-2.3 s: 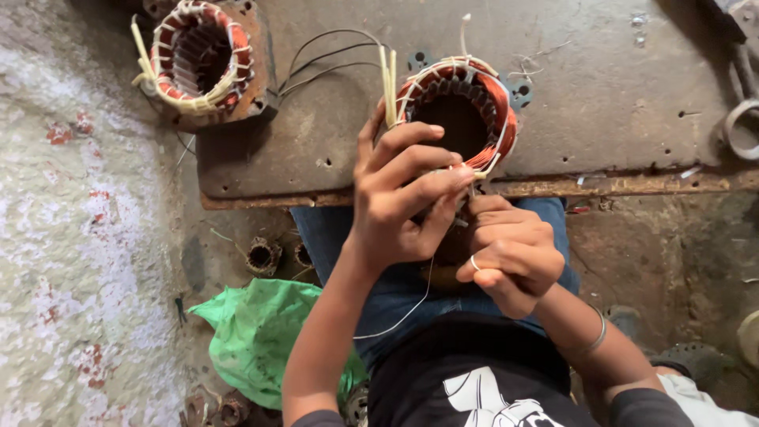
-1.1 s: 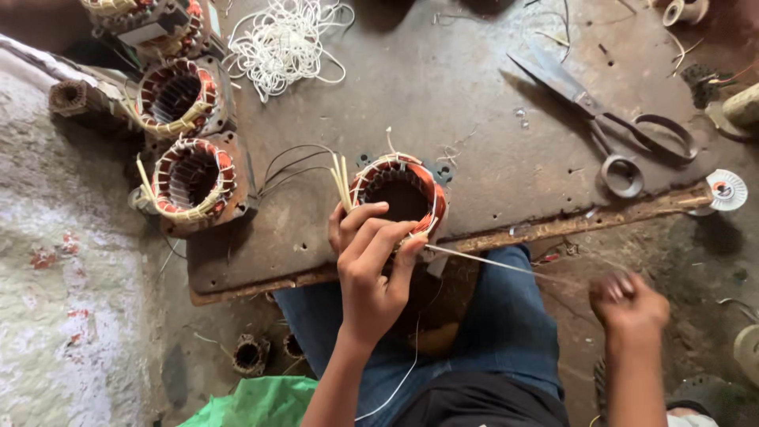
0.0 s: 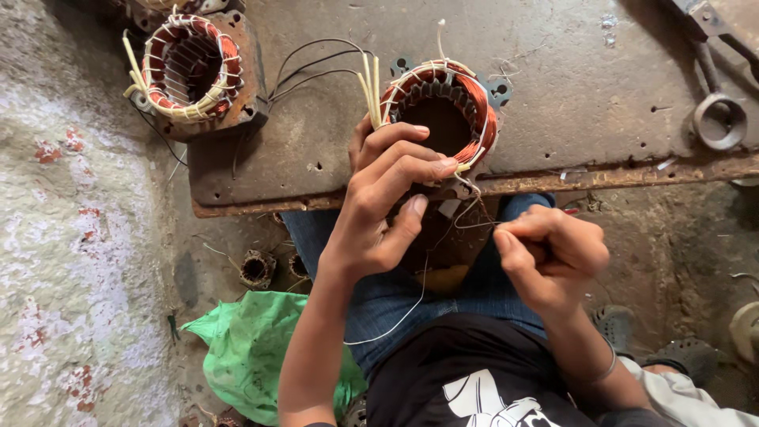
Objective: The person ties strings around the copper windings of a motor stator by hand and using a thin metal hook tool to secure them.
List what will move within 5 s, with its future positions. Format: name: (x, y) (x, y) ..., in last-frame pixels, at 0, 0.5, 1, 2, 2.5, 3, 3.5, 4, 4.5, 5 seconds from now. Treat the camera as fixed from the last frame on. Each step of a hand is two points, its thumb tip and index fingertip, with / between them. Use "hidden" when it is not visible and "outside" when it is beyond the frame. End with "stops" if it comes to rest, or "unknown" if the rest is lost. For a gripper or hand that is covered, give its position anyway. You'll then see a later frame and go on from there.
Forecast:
copper-wound motor stator: (438, 121) (433, 123) (436, 120) (439, 126) (441, 124) (444, 119) (454, 116) (448, 123) stops
white lacing string: (470, 199) (469, 193) (462, 198) (471, 198) (474, 189) (478, 193) (488, 190) (505, 194) (498, 231) (473, 172)
thin copper wire hook tool: (482, 224) (460, 188) (439, 152) (440, 155) (452, 146) (454, 142) (451, 144) hidden hidden hidden
left hand: (422, 200)/(444, 171) (429, 194)/(447, 175) (409, 209)/(439, 174) (409, 216)/(442, 178) (414, 209)/(448, 172) (449, 184)/(462, 169) (455, 178)/(464, 163) (454, 180)/(468, 166) (455, 190)/(471, 176) (451, 189)/(464, 172)
right hand: (505, 228)/(510, 233) (482, 157)/(495, 139) (417, 235)/(441, 197) (402, 248)/(422, 205) (448, 190)/(448, 187) (529, 156)/(546, 136) (461, 140)/(458, 133) (513, 92)/(502, 91) (593, 264)/(591, 273) (493, 175)/(499, 170)

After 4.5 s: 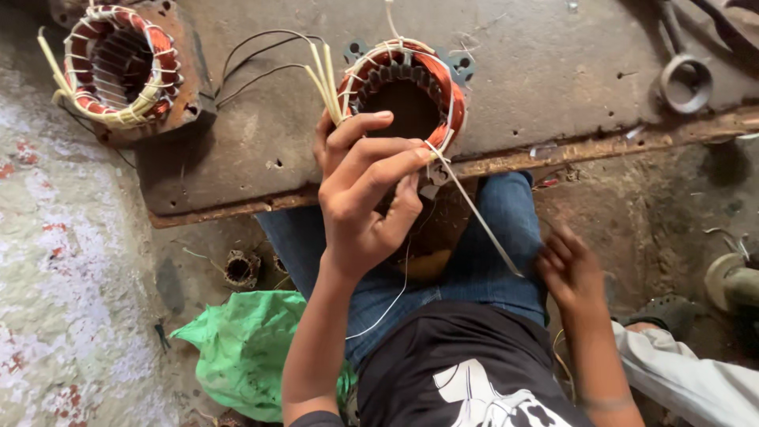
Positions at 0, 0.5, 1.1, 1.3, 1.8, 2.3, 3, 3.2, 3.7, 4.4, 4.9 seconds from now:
copper-wound motor stator: (401, 103) (397, 105) (393, 104) (392, 105) (393, 106) (388, 105) (385, 106) (385, 112) (380, 106) (390, 99) (386, 106)
white lacing string: (474, 210) (430, 154) (428, 158) (427, 161) (436, 195) (466, 177) (447, 183) (427, 128) (436, 151) (481, 164) (459, 248)
thin copper wire hook tool: hidden hidden hidden hidden hidden hidden hidden hidden hidden (558, 175) (516, 218)
left hand: (413, 174)/(425, 158) (409, 174)/(418, 155) (407, 172)/(416, 154) (406, 173)/(412, 155) (395, 185)/(413, 158) (387, 181)/(411, 153) (412, 162)/(403, 150) (408, 175)/(403, 141) (410, 159)/(394, 150) (414, 155)/(412, 148) (404, 166)/(412, 144)
right hand: (567, 234)/(567, 243) (451, 155)/(456, 150) (447, 162)/(455, 155) (440, 172)/(447, 166) (458, 203)/(461, 201) (502, 221)/(502, 223) (446, 215)/(438, 210) (362, 49)/(376, 86) (437, 91)/(419, 138) (602, 178)/(604, 185) (537, 224)/(542, 222)

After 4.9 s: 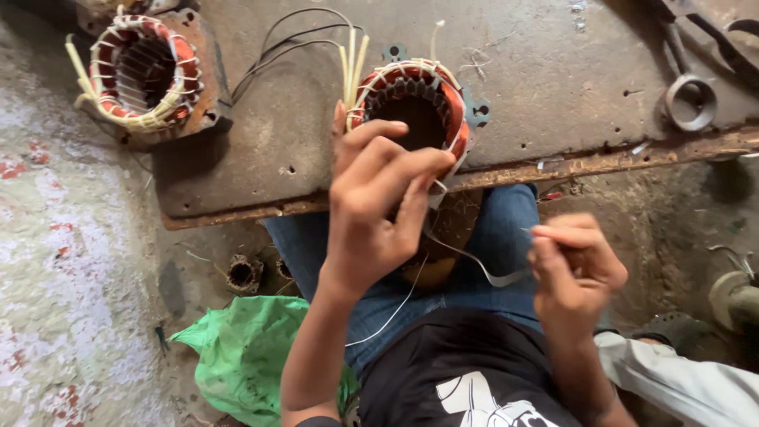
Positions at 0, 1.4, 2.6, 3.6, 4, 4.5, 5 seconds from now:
white lacing string: (472, 259) (469, 235) (430, 135) (482, 193) (494, 216) (440, 203) (430, 199)
thin copper wire hook tool: (529, 230) hidden hidden (545, 209) (515, 204) (455, 195) (435, 142)
left hand: (423, 177)/(432, 157) (424, 169)/(387, 127) (432, 164)/(424, 164) (437, 180)/(431, 169) (428, 189)/(448, 164) (434, 181)/(424, 129) (430, 172)/(391, 154)
right hand: (550, 237)/(556, 235) (474, 69)/(486, 44) (370, 68)/(379, 90) (530, 226)/(520, 226) (626, 221)/(622, 231) (465, 200)/(473, 197) (486, 121)/(491, 127)

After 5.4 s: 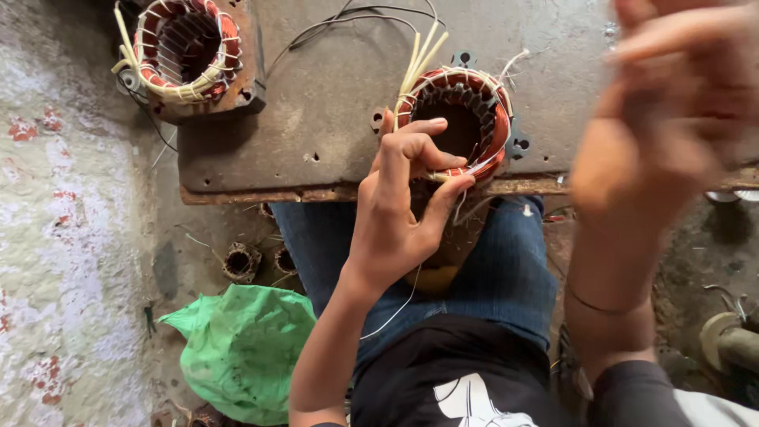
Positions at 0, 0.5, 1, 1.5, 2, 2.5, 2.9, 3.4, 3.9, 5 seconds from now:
copper-wound motor stator: (453, 125) (468, 124) (482, 131) (463, 134) (465, 135) (477, 119) (477, 117) (467, 113) (460, 110) (467, 116)
white lacing string: (463, 208) (499, 204) (486, 202) (506, 169) (522, 161) (496, 204) (525, 191) (506, 248) (480, 163) (483, 206)
thin copper wire hook tool: (499, 190) (530, 244) (516, 218) (500, 188) (482, 154) (503, 181) (516, 198) (529, 214) (488, 180) hidden
left hand: (465, 177)/(435, 154) (483, 183)/(459, 158) (489, 188)/(479, 175) (484, 174)/(479, 177) (474, 189)/(469, 176) (487, 181)/(488, 150) (485, 175)/(489, 154) (479, 168)/(489, 141) (473, 164)/(482, 115) (461, 168)/(471, 134)
right hand: (544, 109)/(538, 105) (685, 247)/(648, 247) (501, 239)/(481, 228) (468, 82)/(470, 113) (556, 46)/(519, 99) (514, 254)/(510, 235) (643, 201)/(639, 201) (573, 245)/(581, 248) (505, 189)/(516, 189) (493, 251)/(469, 243)

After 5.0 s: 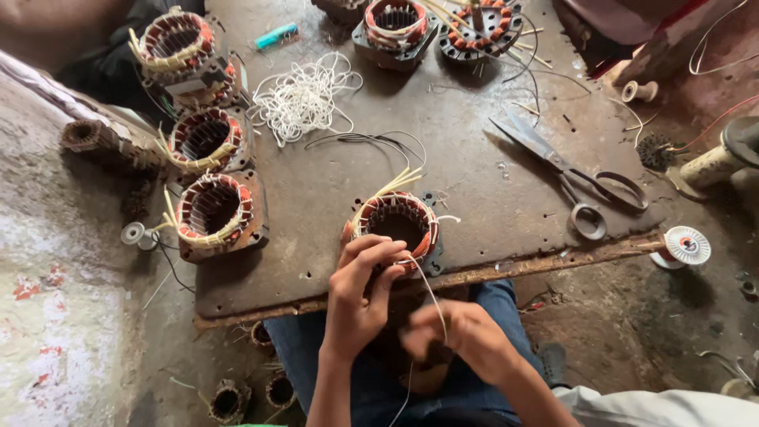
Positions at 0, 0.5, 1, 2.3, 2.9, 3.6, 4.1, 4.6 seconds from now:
white lacing string: (433, 297) (412, 248) (411, 260) (445, 309) (411, 286) (414, 271) (415, 265) (413, 260)
thin copper wire hook tool: hidden hidden hidden (476, 280) (419, 288) (414, 281) (413, 260) (411, 239)
left hand: (400, 267)/(400, 243) (415, 260)/(408, 255) (403, 260)/(400, 253) (407, 266)/(407, 253) (399, 272)/(403, 250) (402, 270)/(408, 254) stops
right hand: (448, 332)/(429, 331) (383, 195)/(384, 214) (451, 251)/(438, 269) (510, 292)/(517, 294) (434, 286)/(441, 285) (423, 285)/(429, 290) (421, 278)/(430, 278) (426, 299)/(417, 273)

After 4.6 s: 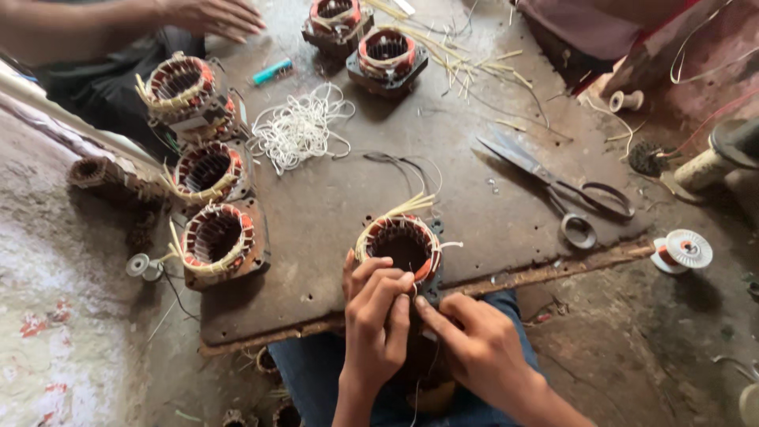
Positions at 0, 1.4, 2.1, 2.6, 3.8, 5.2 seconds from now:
copper-wound motor stator: (398, 253) (392, 258) (387, 259) (390, 262) (396, 267) (374, 265)
white lacing string: (414, 289) (522, 324) (413, 314) (416, 260) (481, 296) (451, 301)
left hand: (403, 298)/(410, 286) (392, 302)/(401, 295) (395, 298)/(399, 294) (423, 302)/(403, 278) (410, 299)/(409, 293) (391, 296)/(367, 274)
right hand: (430, 329)/(419, 303) (575, 307)/(571, 297) (435, 342)/(432, 349) (381, 210)/(382, 227) (612, 289)/(598, 302) (457, 305)/(454, 292)

